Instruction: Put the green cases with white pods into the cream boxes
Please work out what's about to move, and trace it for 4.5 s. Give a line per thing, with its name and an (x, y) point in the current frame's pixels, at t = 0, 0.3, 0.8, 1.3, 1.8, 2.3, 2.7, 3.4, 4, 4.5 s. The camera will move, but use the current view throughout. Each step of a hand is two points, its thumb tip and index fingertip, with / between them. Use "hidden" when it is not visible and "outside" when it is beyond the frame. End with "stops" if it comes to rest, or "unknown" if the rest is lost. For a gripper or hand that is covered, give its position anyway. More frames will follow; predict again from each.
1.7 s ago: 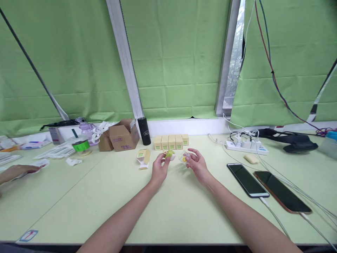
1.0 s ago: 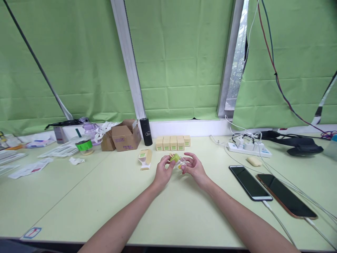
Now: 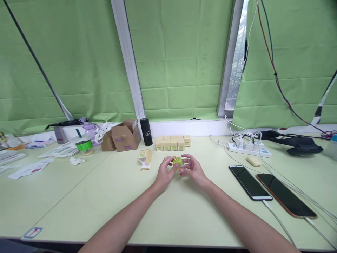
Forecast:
green case with white pod: (178, 162) (178, 164) (179, 166) (182, 166) (182, 167) hidden hidden (183, 169) stops
small cream box: (145, 158) (145, 158) (145, 158) (147, 155) (160, 148) (185, 155) (182, 162) (175, 166) (175, 157) (177, 158)
left hand: (178, 163)/(179, 159) (180, 166)/(180, 161) (171, 159)/(171, 153) (150, 156)/(142, 150) (161, 155)/(158, 146) (178, 169)/(179, 161) (173, 166)/(172, 153) (177, 171)/(173, 157) (171, 160)/(166, 150) (171, 161)/(172, 154)
right hand: (180, 170)/(182, 157) (179, 171)/(181, 159) (180, 171)/(181, 161) (182, 170)/(184, 165) (183, 168)/(184, 157) (181, 165)/(183, 157) (184, 169)/(182, 155) (190, 165)/(188, 151) (187, 167)/(182, 156) (186, 166)/(180, 157)

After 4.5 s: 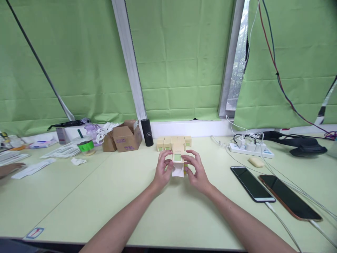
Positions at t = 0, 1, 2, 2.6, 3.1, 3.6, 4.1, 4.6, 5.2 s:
small cream box: (178, 158) (179, 158) (179, 157) (179, 158) (179, 157) (179, 156) (179, 155) (178, 150) (172, 152)
left hand: (172, 162)/(173, 154) (178, 164)/(179, 159) (177, 165)/(176, 156) (176, 163)/(176, 157) (178, 166)/(177, 157) (177, 163)/(176, 158) (177, 162)/(176, 159) (175, 163)/(173, 154) (173, 159)/(169, 153)
right hand: (187, 166)/(181, 157) (185, 164)/(184, 157) (185, 165)/(182, 157) (183, 168)/(182, 159) (184, 166)/(182, 159) (185, 164)/(182, 161) (185, 165)/(182, 161) (182, 169)/(177, 161) (184, 172)/(175, 161)

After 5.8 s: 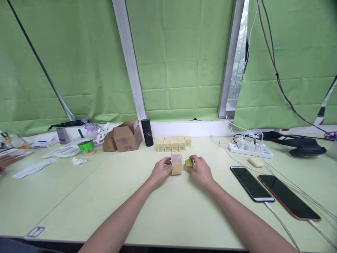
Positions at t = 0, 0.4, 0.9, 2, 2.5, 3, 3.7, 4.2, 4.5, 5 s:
green case with white pod: (189, 164) (189, 164) (190, 163) (185, 159) (184, 164) (182, 166) stops
clear plastic case cover: (189, 169) (189, 169) (189, 167) (182, 164) hidden hidden hidden hidden hidden hidden
small cream box: (176, 167) (177, 168) (177, 168) (181, 173) stops
left hand: (173, 167)/(173, 159) (171, 160)/(171, 158) (172, 161)/(173, 155) (175, 167)/(177, 157) (175, 167)/(177, 158) (175, 167)/(177, 157) (175, 167)/(177, 157) (175, 164)/(177, 157) (177, 163)/(177, 157) (181, 165)/(177, 157)
right hand: (191, 168)/(189, 160) (192, 168)/(190, 162) (193, 166)/(191, 161) (188, 164)/(186, 154) (187, 169)/(184, 161) (186, 164)/(183, 164) (185, 164)/(182, 167) (192, 158)/(184, 161) (195, 155)/(191, 155) (190, 162)/(190, 157)

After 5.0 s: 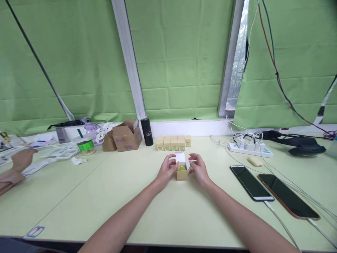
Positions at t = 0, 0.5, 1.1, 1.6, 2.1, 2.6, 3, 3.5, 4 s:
left hand: (180, 164)/(176, 157) (181, 165)/(176, 157) (181, 166)/(176, 157) (181, 166)/(176, 158) (180, 166)/(177, 163) stops
right hand: (190, 162)/(190, 156) (189, 163)/(189, 157) (184, 164)/(186, 158) (183, 164)/(185, 158) (186, 161)/(185, 159) (184, 167)/(183, 164) (185, 168)/(185, 167) (187, 172)/(185, 169) (187, 172)/(185, 171)

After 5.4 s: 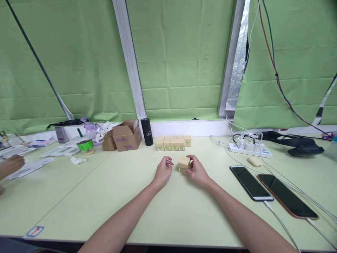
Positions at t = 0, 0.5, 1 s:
small cream box: (184, 165) (193, 150) (189, 146)
right hand: (186, 170)/(187, 157) (195, 152)/(197, 145) (191, 148)/(192, 146)

